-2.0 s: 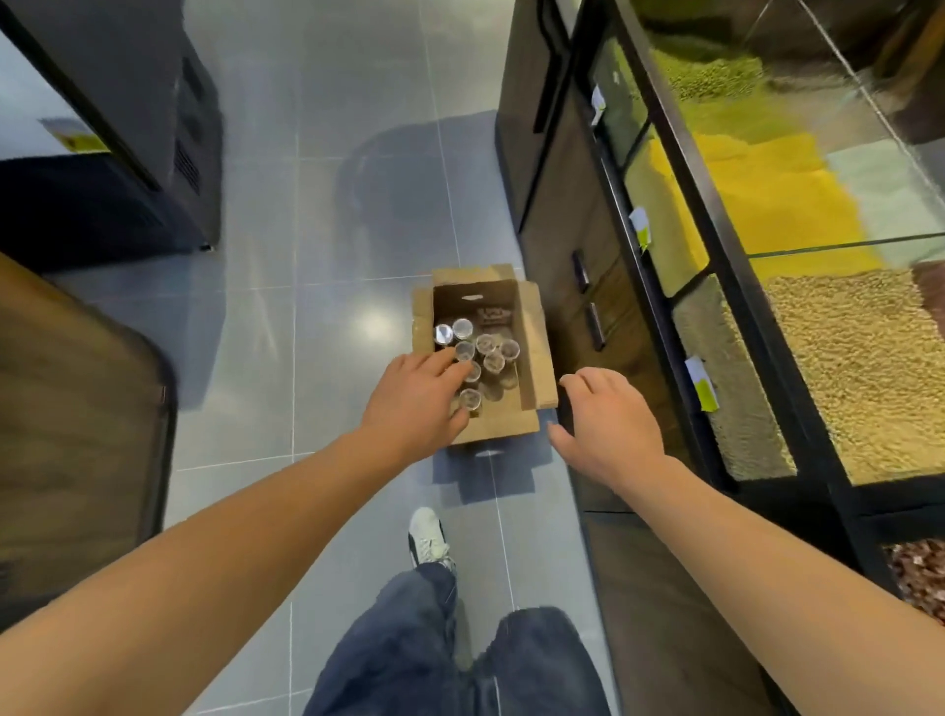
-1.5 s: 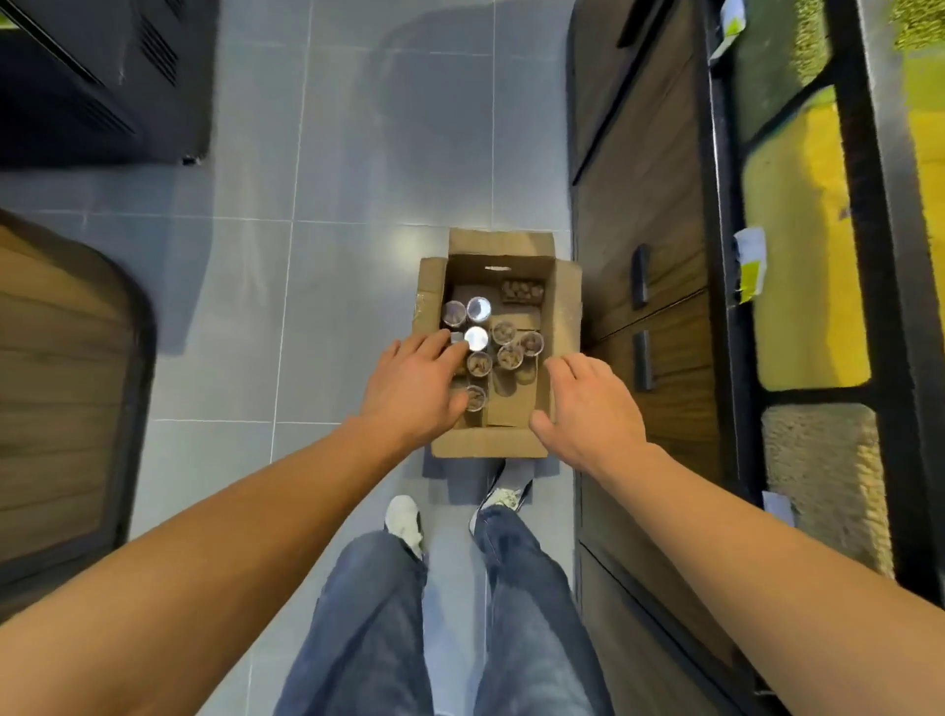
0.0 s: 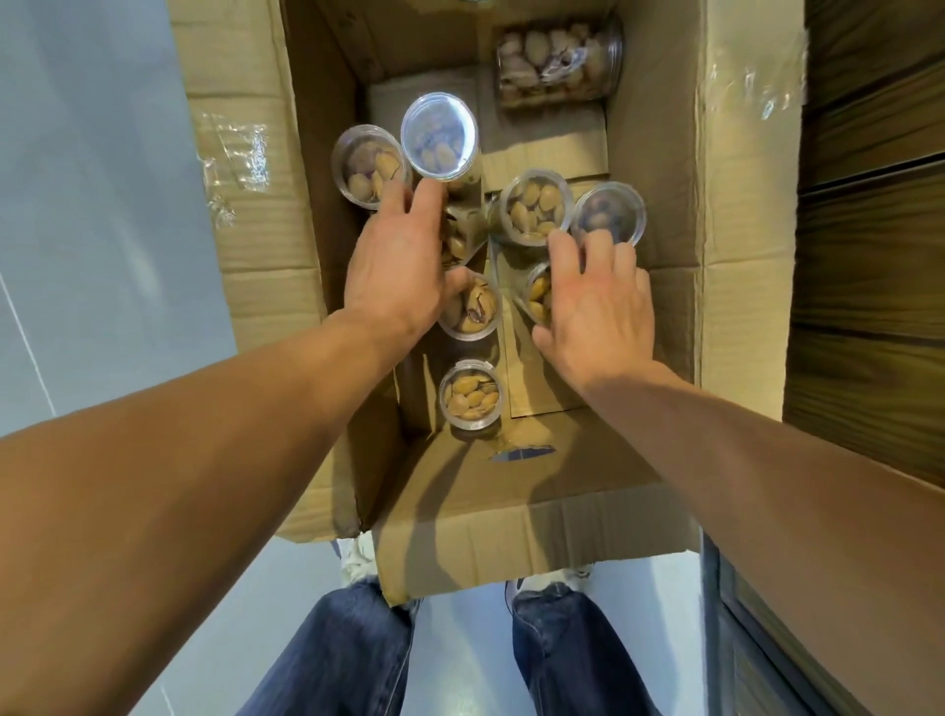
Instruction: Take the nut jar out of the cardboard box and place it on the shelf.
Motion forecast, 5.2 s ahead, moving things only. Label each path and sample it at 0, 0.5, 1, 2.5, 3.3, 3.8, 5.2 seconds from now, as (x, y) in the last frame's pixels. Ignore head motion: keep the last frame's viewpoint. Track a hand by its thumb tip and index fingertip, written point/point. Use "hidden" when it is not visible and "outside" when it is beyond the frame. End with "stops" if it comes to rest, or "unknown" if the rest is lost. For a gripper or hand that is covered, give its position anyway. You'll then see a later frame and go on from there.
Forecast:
clear jar of nuts: (543, 294) (583, 251) hidden hidden hidden hidden hidden
clear jar of nuts: (455, 236) (373, 152) hidden hidden hidden hidden hidden
left hand: (468, 272)/(445, 194) (393, 203)/outside unknown
right hand: (543, 325)/(558, 245) (573, 319)/(621, 181) unknown

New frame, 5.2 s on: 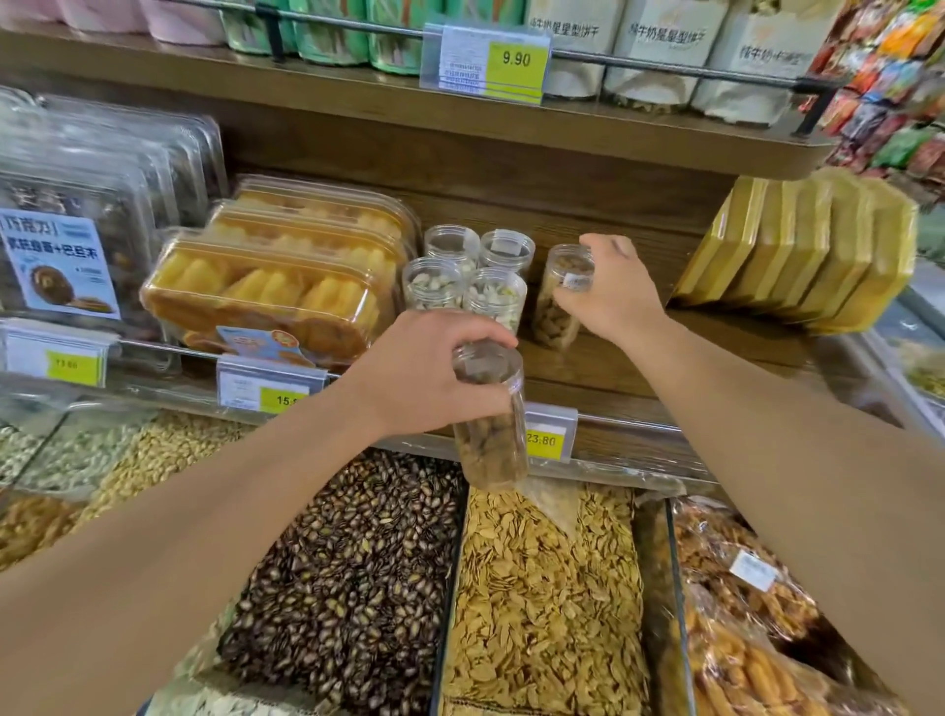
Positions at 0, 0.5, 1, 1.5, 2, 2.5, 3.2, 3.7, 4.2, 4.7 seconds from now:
clear jar of nuts: (563, 297) (565, 283) (567, 269) stops
clear jar of nuts: (489, 415) (572, 325) (558, 342) (556, 327) stops
left hand: (504, 392)/(521, 346) (622, 320)/(615, 262) (611, 316)/(597, 292) (590, 404)/(596, 359) outside unknown
right hand: (556, 287)/(580, 235) (629, 417)/(647, 348) (643, 410)/(656, 350) (643, 472)/(674, 392) outside unknown

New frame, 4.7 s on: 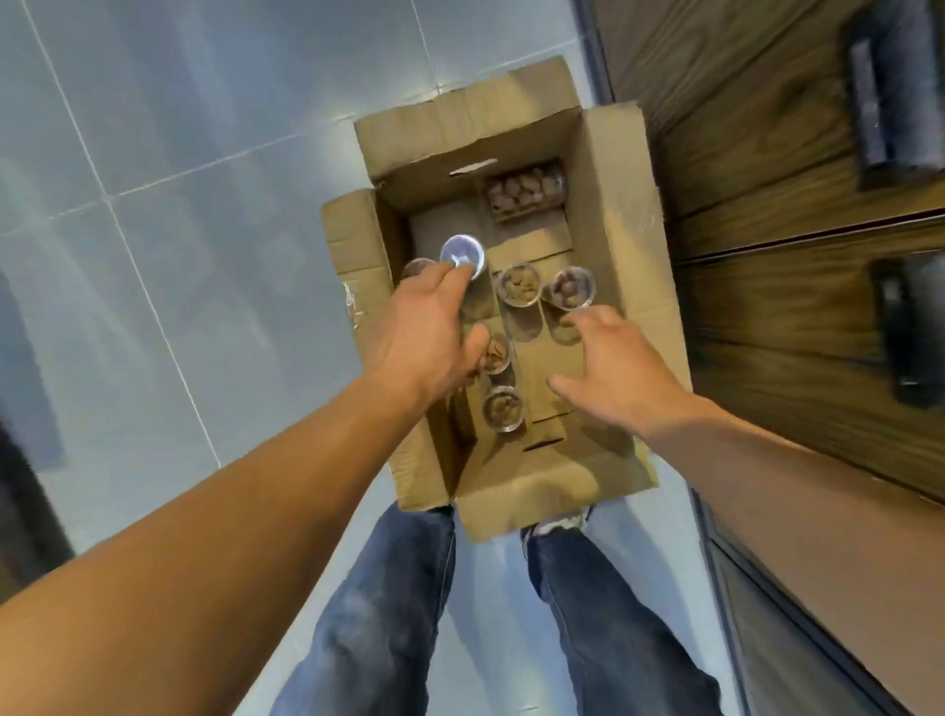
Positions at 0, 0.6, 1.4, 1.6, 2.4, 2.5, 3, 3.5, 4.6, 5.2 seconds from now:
clear jar of nuts: (518, 288) (509, 285) (504, 255) (400, 295) hidden hidden hidden hidden hidden hidden
clear jar of nuts: (462, 258) (469, 235) (369, 218) (85, 286) hidden hidden hidden hidden hidden hidden
left hand: (480, 323)/(469, 267) (472, 279)/(473, 218) (362, 269)/(336, 135) (55, 398)/outside unknown
right hand: (548, 374)/(564, 311) (508, 308)/(507, 259) (505, 300)/(509, 178) (413, 410)/(357, 139) unknown

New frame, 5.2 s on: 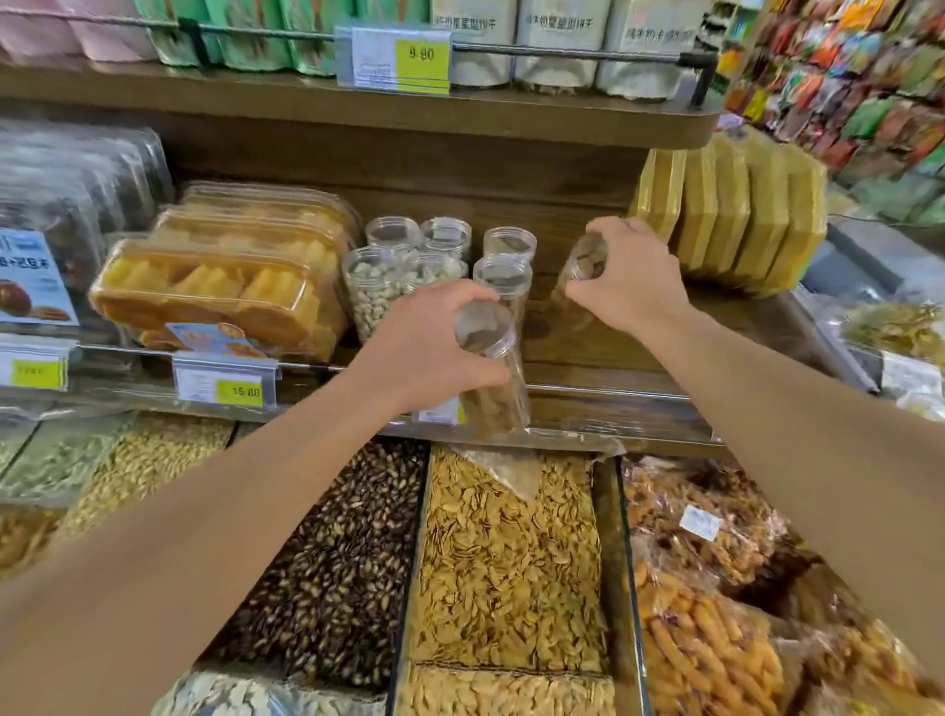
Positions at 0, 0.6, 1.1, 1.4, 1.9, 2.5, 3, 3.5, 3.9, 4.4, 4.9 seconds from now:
clear jar of nuts: (580, 278) (554, 280) (558, 261) (559, 250) (559, 250) (559, 250) (559, 250) hidden hidden hidden hidden
clear jar of nuts: (492, 369) (486, 347) (567, 305) (566, 323) (560, 321) (549, 322) (549, 322) hidden hidden hidden hidden
left hand: (512, 370)/(507, 292) (507, 335)/(500, 265) (597, 307)/(593, 241) (583, 313)/(583, 266) (576, 313)/(579, 266) (531, 517)/(547, 439) outside unknown
right hand: (568, 281)/(587, 225) (549, 267)/(574, 220) (633, 390)/(644, 329) (625, 418)/(630, 362) (614, 411)/(624, 352) (609, 552)/(633, 462) outside unknown

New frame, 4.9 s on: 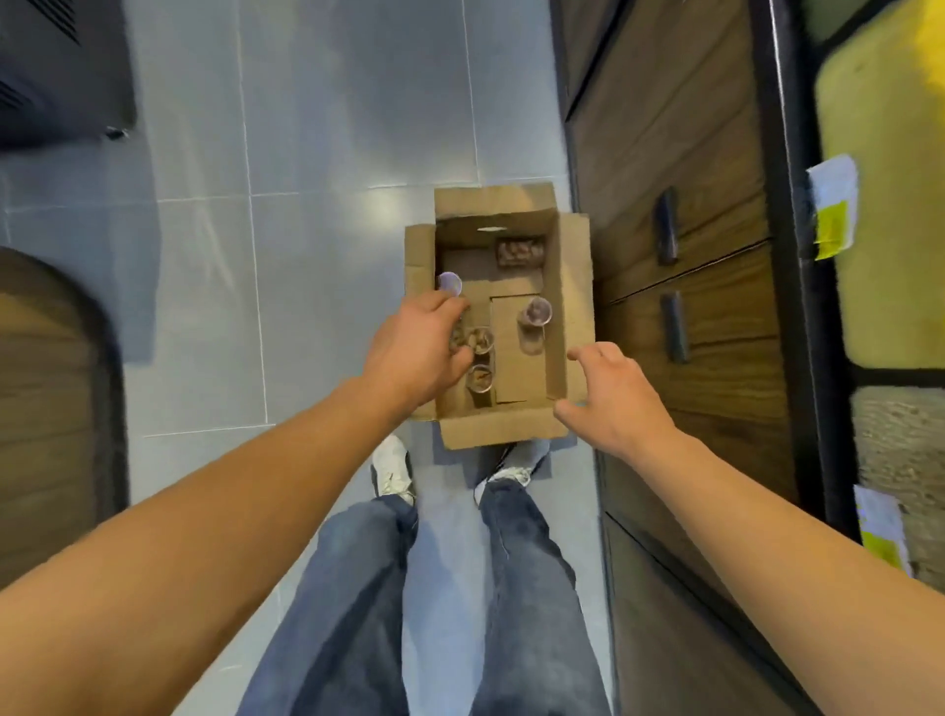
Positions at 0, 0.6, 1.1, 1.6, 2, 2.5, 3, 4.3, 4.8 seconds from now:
clear jar of dark nuts: (536, 313) (536, 313) (521, 312) (515, 310) (525, 295) (477, 305) outside hidden hidden
clear jar of nuts with white sticker: (450, 286) (450, 286) (452, 284) (464, 288) (480, 284) (398, 314) outside hidden hidden
left hand: (467, 344)/(463, 297) (483, 314)/(478, 288) (460, 305)/(459, 269) (463, 292)/(460, 265) (479, 289)/(468, 257) (399, 339)/(367, 278) outside unknown
right hand: (554, 399)/(569, 347) (515, 328)/(526, 304) (526, 330)/(528, 296) (516, 323)/(528, 295) (525, 310)/(544, 281) (486, 329)/(484, 259) outside/(49, 648) unknown

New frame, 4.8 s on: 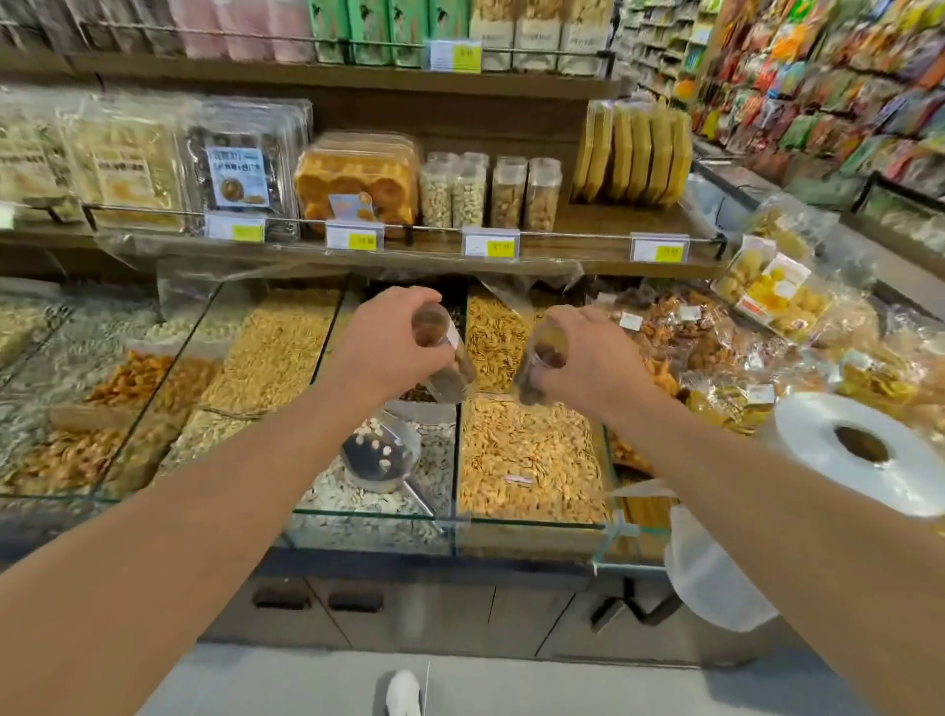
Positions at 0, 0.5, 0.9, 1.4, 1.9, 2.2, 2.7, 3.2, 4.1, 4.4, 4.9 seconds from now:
clear jar of dark nuts: (542, 363) (560, 235) (596, 173) (584, 182) (586, 166) (586, 166) (586, 166) (586, 166) hidden hidden hidden
clear jar of nuts with white sticker: (443, 353) (470, 244) (517, 201) (538, 179) (561, 173) (584, 196) (581, 201) (581, 201) hidden hidden hidden
left hand: (453, 344)/(443, 292) (476, 228)/(471, 198) (524, 180)/(520, 155) (545, 158)/(542, 134) (570, 152)/(567, 129) (601, 179)/(598, 165) (583, 178)/(583, 164) (500, 311)/(512, 286) outside outside unknown
right hand: (531, 369)/(545, 314) (558, 232)/(579, 195) (593, 170)/(609, 145) (578, 178)/(590, 153) (592, 182)/(603, 163) (619, 235)/(629, 211) (607, 229)/(621, 198) (533, 333)/(555, 300) outside unknown

